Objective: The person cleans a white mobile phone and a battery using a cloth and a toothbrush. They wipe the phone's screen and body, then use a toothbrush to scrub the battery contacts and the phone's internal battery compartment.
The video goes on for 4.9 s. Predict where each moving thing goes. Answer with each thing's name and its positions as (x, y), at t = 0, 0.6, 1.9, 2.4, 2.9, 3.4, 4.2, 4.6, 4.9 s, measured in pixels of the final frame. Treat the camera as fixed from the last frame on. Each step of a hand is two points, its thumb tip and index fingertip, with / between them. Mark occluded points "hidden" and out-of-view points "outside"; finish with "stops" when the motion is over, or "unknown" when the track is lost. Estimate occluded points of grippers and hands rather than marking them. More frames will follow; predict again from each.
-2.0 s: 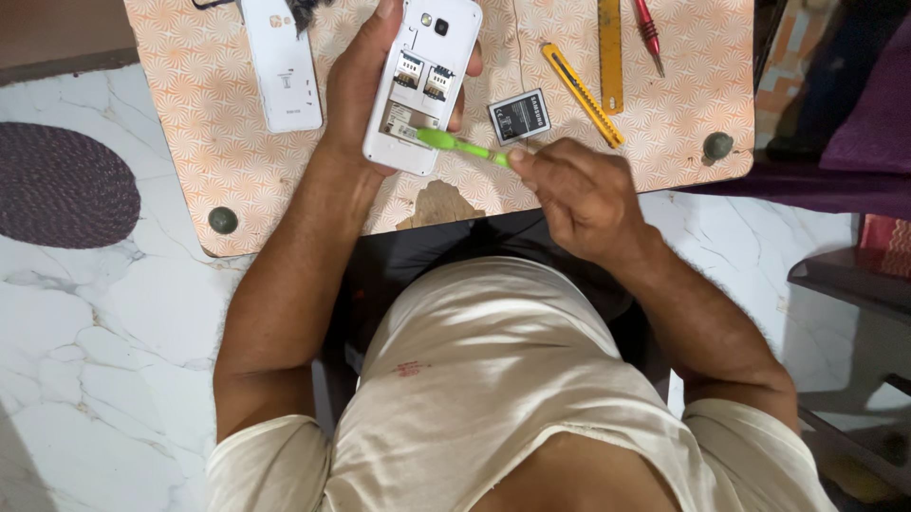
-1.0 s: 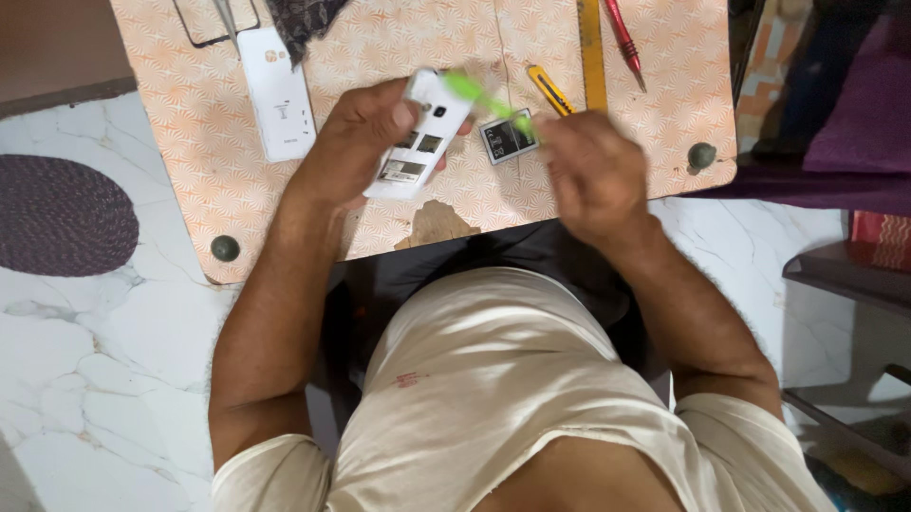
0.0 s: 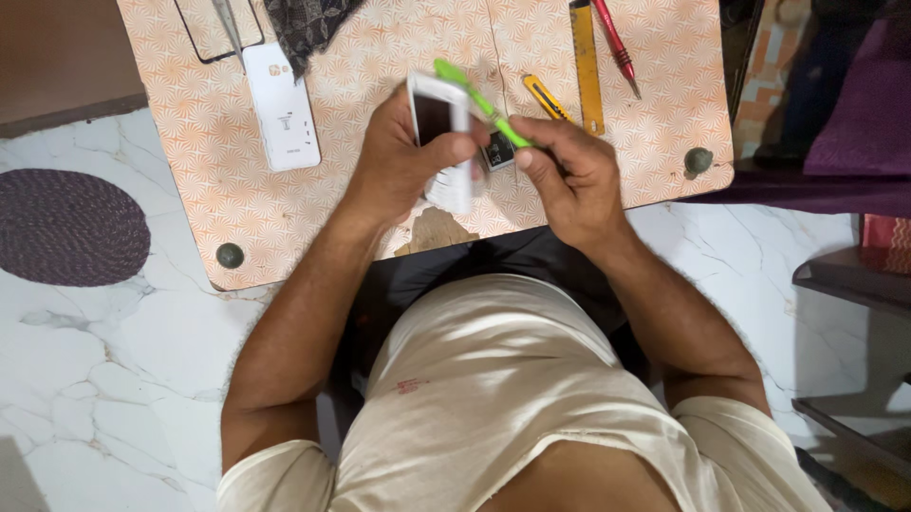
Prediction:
white keypad mobile phone: (441, 142) (446, 162) (440, 175) (420, 179) (422, 167) (417, 168) stops
green toothbrush: (495, 118) (531, 145) (526, 117) (508, 123) (432, 216) (415, 214) (420, 206) (426, 192) (481, 136)
left hand: (469, 137)/(463, 107) (469, 142)/(466, 112) (455, 159)/(461, 112) (433, 166)/(438, 104) (434, 155)/(446, 101) (425, 155)/(434, 103) (419, 159)/(433, 103) (429, 153)/(429, 102) (417, 153)/(428, 95)
right hand: (519, 157)/(517, 126) (556, 166)/(553, 142) (557, 129)/(542, 115) (528, 147)/(513, 124) (450, 211)/(430, 127) (436, 212)/(416, 122) (437, 206)/(415, 129) (437, 193)/(417, 121) (496, 157)/(484, 114)

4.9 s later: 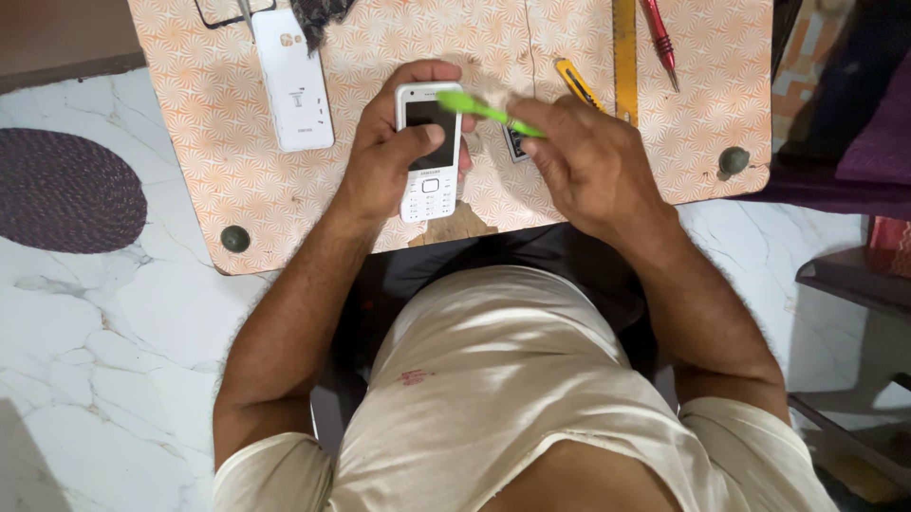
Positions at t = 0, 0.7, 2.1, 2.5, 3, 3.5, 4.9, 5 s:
white keypad mobile phone: (428, 151) (447, 166) (459, 170) (461, 169) (462, 168) (453, 170) (459, 136) (453, 136)
green toothbrush: (508, 121) (510, 127) (513, 136) (513, 134) (515, 134) (534, 129) (505, 135) (505, 125)
left hand: (437, 135)/(452, 72) (470, 146)/(481, 93) (483, 156)/(498, 105) (483, 153)/(495, 103) (481, 154)/(498, 101) (476, 148)/(488, 98) (369, 83)/(468, 66) (348, 78)/(464, 60)
right hand: (522, 144)/(514, 97) (552, 132)/(516, 117) (554, 137)/(526, 126) (555, 137)/(531, 124) (555, 137)/(530, 123) (568, 138)/(539, 122) (519, 163)/(525, 119) (513, 169)/(518, 119)

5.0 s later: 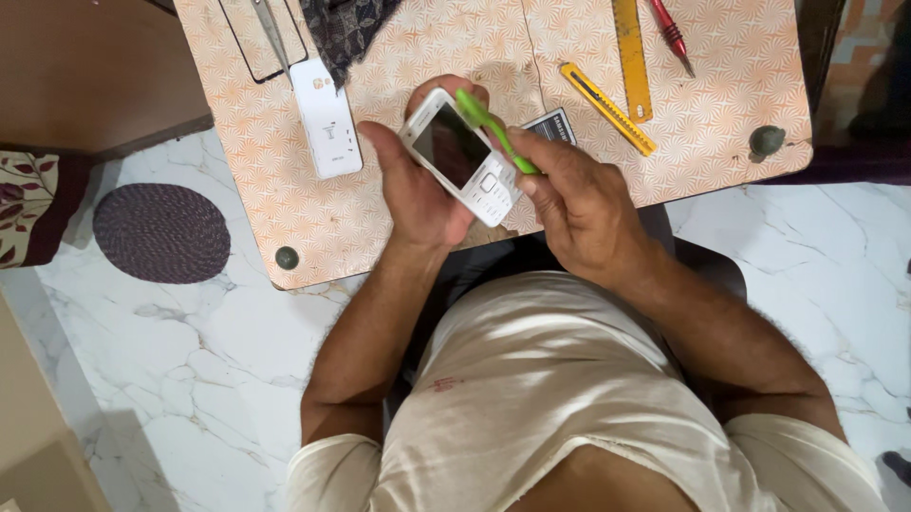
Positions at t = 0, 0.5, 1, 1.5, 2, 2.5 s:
green toothbrush: (505, 139) (489, 137) (476, 150) (485, 146) (477, 142) (479, 158)
left hand: (362, 121)/(462, 87) (386, 114)/(470, 97) (394, 112)/(465, 93) (394, 112)/(466, 97) (388, 119)/(472, 99) (384, 119)/(472, 108)
right hand: (522, 179)/(514, 132) (522, 181)/(494, 139) (503, 176)/(487, 141) (506, 180)/(493, 150) (497, 181)/(489, 139) (516, 182)/(495, 148)

